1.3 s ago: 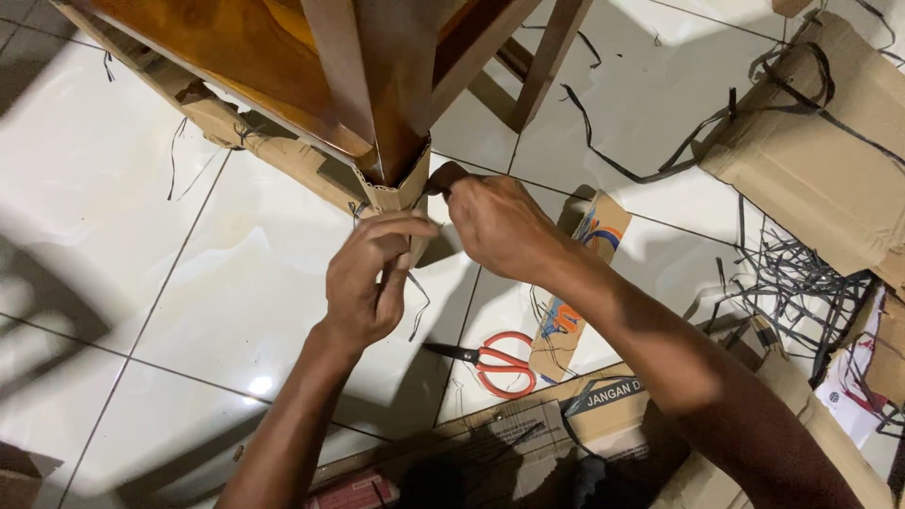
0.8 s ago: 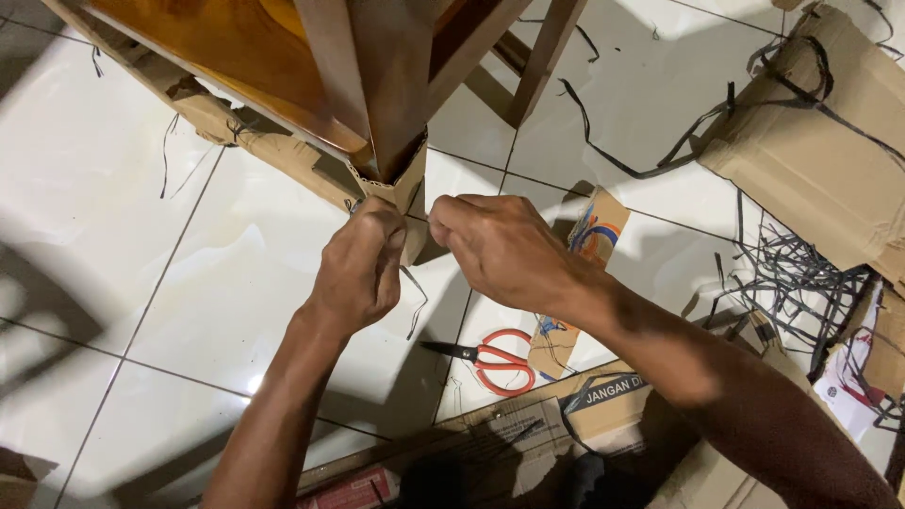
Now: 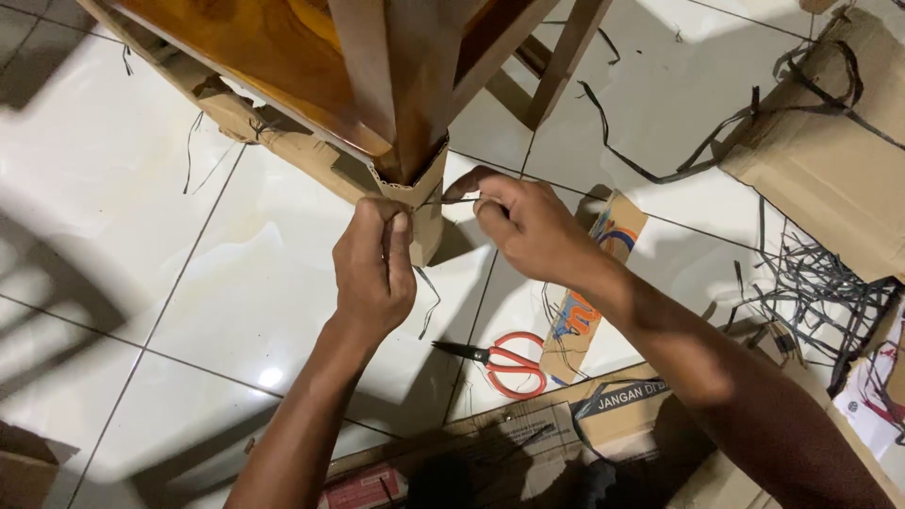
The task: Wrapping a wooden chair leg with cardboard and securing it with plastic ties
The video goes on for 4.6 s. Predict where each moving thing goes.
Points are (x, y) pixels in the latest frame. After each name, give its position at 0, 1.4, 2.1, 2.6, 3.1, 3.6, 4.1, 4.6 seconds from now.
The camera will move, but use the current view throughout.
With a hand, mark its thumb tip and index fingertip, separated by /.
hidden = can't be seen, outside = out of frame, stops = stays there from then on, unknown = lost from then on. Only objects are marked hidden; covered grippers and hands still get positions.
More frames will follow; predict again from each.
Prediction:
short black plastic tie: (436, 202) (425, 216) (420, 212) stops
left hand: (393, 217)/(406, 227) (415, 231)/(422, 240) (410, 209)/(420, 214) (407, 210)/(412, 217) stops
right hand: (487, 206)/(473, 219) (427, 221)/(419, 217) (436, 222)/(426, 216) (433, 218)/(437, 212) (428, 220)/(425, 212) (427, 221)/(423, 214) (427, 222)/(422, 211) (425, 230)/(427, 213)

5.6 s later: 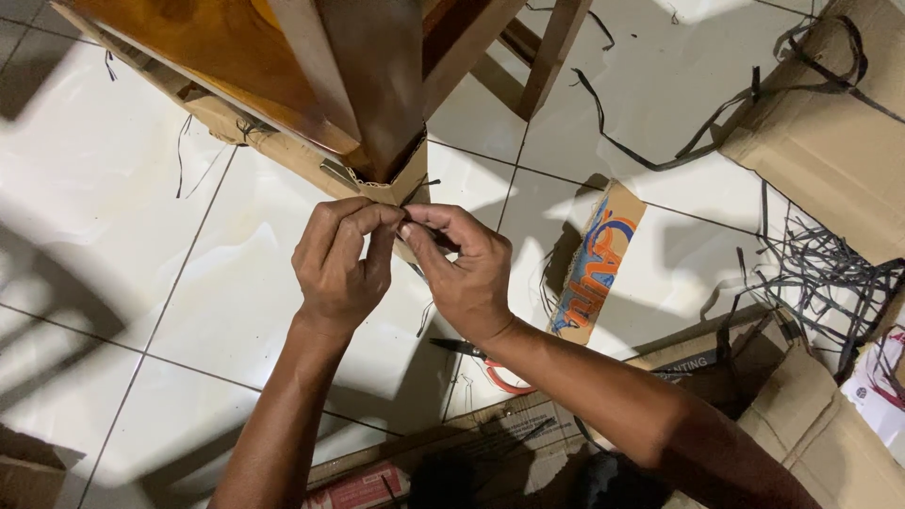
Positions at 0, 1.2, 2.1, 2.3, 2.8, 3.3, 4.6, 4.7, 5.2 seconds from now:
left hand: (392, 206)/(395, 214) (385, 219)/(390, 217) (375, 212)/(381, 210) (373, 213)/(381, 211) (404, 228)/(407, 230) (410, 224)/(414, 225) stops
right hand: (409, 224)/(409, 212) (406, 232)/(405, 219) (425, 225)/(425, 223) (429, 235)/(429, 232) (433, 248)/(430, 247) (424, 255)/(417, 267) (415, 261)/(406, 258) (416, 270)/(407, 266) (449, 273)/(439, 263)

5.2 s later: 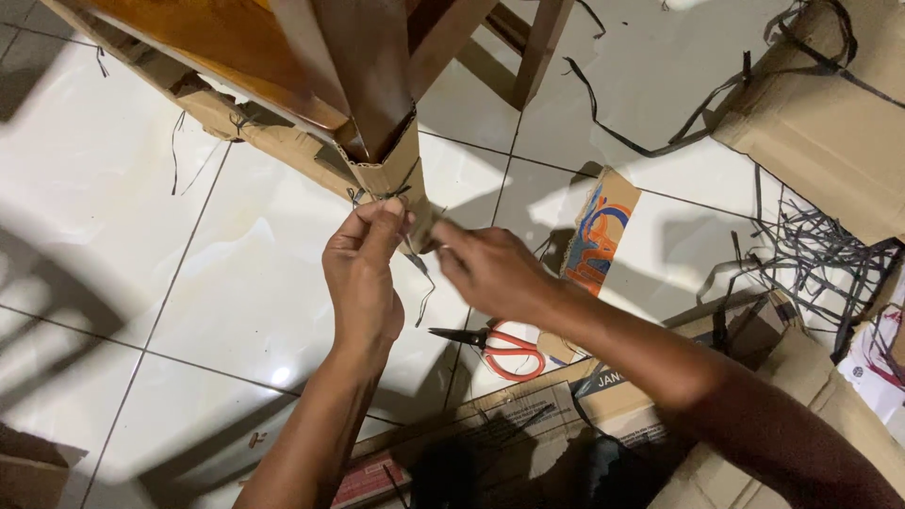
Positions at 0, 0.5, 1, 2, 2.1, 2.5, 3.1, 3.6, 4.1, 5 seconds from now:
thin black plastic strand: (543, 252) (543, 252) (543, 252) (502, 306) (495, 306) (467, 290) (441, 283) (443, 313) (515, 274) hidden
left hand: (401, 205)/(403, 212) (403, 248)/(419, 253) (487, 342)/(487, 323) (501, 319)/(497, 306) (503, 320)/(499, 308) (437, 287)/(456, 287) (407, 282)/(409, 289) (447, 289)/(437, 289) (448, 274)/(438, 272) (637, 320)/(633, 315)
right hand: (442, 259)/(432, 250) (512, 357)/(500, 327) (537, 342)/(535, 331) (511, 317)/(503, 321) (504, 319)/(495, 323) (502, 302)/(491, 314) (518, 281)/(517, 269) (475, 291)/(469, 297) (539, 279)/(535, 285) (726, 368)/(717, 356)

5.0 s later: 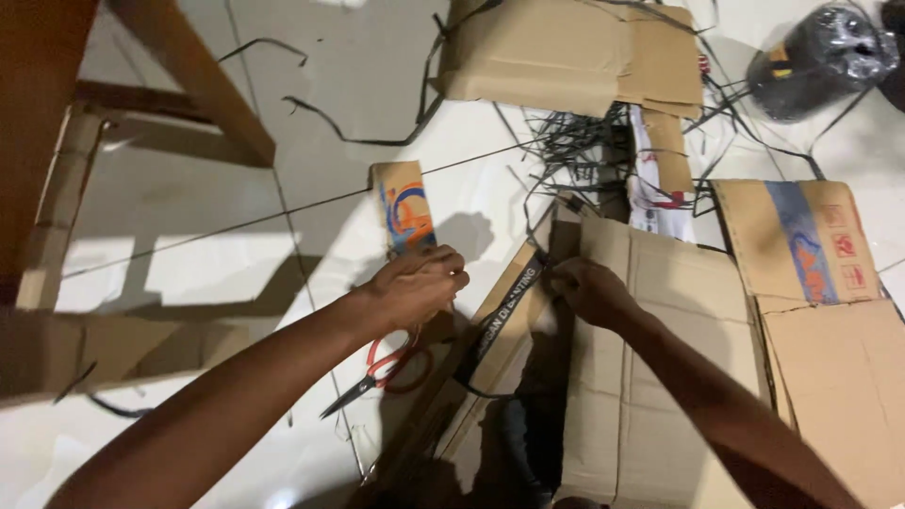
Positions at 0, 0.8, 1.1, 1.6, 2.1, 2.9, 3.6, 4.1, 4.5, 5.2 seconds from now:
long black plastic strip: (474, 387) (486, 337) (500, 314) (481, 309) (472, 302) (486, 300) (487, 295) (480, 295) stops
left hand: (455, 295)/(451, 293) (496, 318)/(491, 308) (499, 320)/(497, 313) (496, 345)/(494, 331) (462, 272)/(460, 258) (483, 292)/(485, 294) (482, 280)/(481, 273) (468, 280)/(473, 281) (466, 278)/(467, 279) (468, 285)/(466, 290)
right hand: (552, 281)/(546, 273) (551, 293)/(546, 292) (525, 285)/(523, 287) (485, 297)/(482, 282) (482, 326)/(473, 314) (496, 277)/(491, 265) (487, 285)/(487, 277) (486, 283)/(484, 278) stops

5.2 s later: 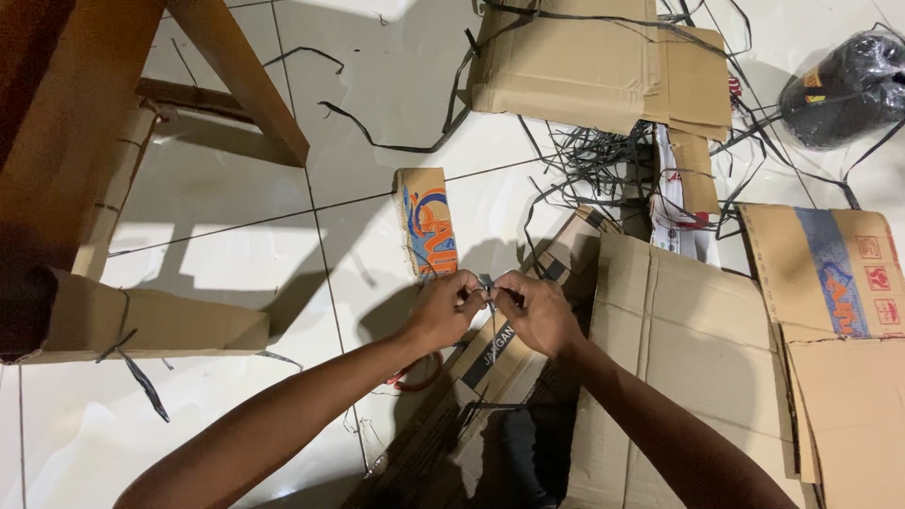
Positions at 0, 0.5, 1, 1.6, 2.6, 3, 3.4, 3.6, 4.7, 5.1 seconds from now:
long black plastic strip: (491, 305) (489, 312) (484, 325) (479, 316) (451, 310) (442, 282) (421, 316) (430, 316) (415, 297) (402, 295)
left hand: (482, 293)/(479, 297) (460, 276)/(458, 281) (444, 266)/(451, 270) (438, 268)/(443, 274) (451, 318)/(450, 309) (384, 317)/(384, 325) (339, 304)/(333, 282) (376, 312)/(374, 276) (341, 274)/(353, 278) (319, 242)/(331, 256)
right hand: (497, 293)/(492, 291) (562, 262)/(556, 269) (521, 301)/(529, 297) (523, 325)/(527, 324) (459, 298)/(472, 313) (526, 234)/(504, 238) (494, 239)/(478, 265) (481, 243)/(462, 268) (471, 328)/(489, 333) (471, 358)/(488, 350)

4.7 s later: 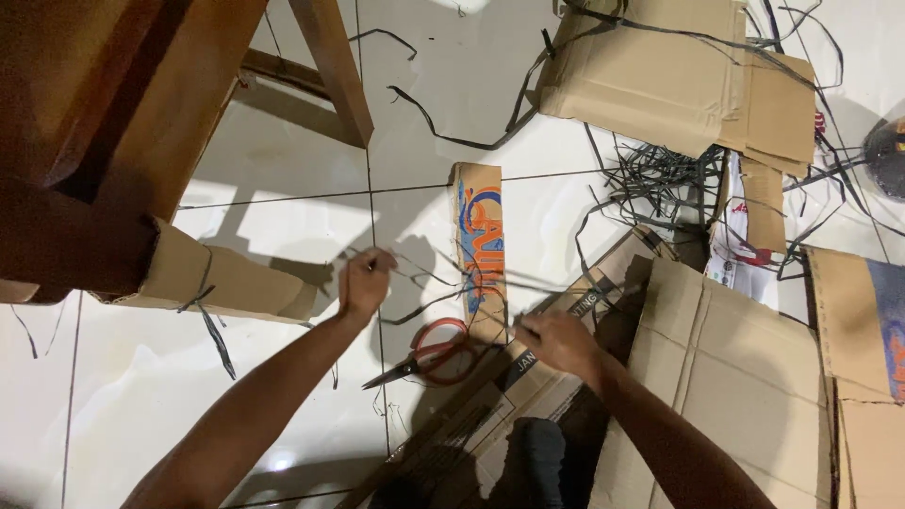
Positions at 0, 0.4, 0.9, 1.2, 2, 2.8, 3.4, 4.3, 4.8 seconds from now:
left hand: (389, 256)/(400, 262) (380, 222)/(389, 238) (445, 257)/(450, 270) (460, 298)/(450, 298) (356, 242)/(364, 254) (424, 274)/(424, 285) (378, 315)/(369, 325) (376, 305)/(371, 311) (351, 329)/(341, 336)
right hand: (512, 330)/(529, 337) (508, 360)/(525, 354) (445, 338)/(447, 319) (464, 312)/(462, 308) (520, 334)/(515, 315) (461, 324)/(459, 319) (545, 288)/(542, 297) (554, 288)/(559, 299) (614, 280)/(614, 295)

